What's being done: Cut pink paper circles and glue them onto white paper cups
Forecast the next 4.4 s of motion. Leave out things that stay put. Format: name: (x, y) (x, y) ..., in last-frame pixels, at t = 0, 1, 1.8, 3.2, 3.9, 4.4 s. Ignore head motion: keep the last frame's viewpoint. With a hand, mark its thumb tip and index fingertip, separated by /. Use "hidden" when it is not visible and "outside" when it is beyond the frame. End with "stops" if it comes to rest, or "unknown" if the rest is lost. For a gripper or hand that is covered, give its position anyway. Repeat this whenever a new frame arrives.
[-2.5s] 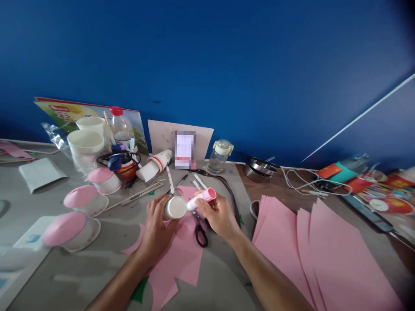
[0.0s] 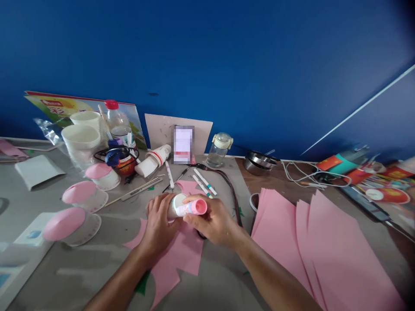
small white paper cup: (178, 206) (172, 202) (175, 206) (165, 198) (166, 198) (170, 200)
pink and white glue stick: (193, 208) (199, 195) (191, 208) (224, 173) (220, 175) (221, 177)
left hand: (176, 213)/(177, 196) (174, 206)/(168, 193) (174, 211)/(173, 196) (171, 204)/(163, 191) (172, 204)/(164, 190) (173, 207)/(168, 192)
right hand: (186, 216)/(181, 206) (194, 196)/(191, 200) (184, 216)/(180, 205) (222, 176)/(224, 171) (219, 180)/(222, 171) (190, 220)/(188, 212)

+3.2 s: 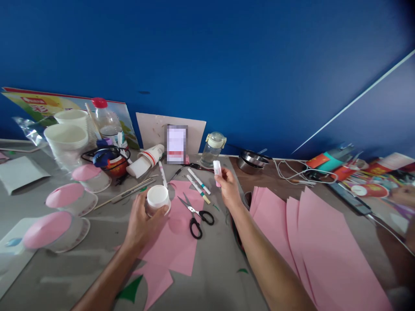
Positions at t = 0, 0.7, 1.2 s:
right hand: (216, 175)/(217, 170) (213, 179)/(216, 171) (184, 221)/(181, 212)

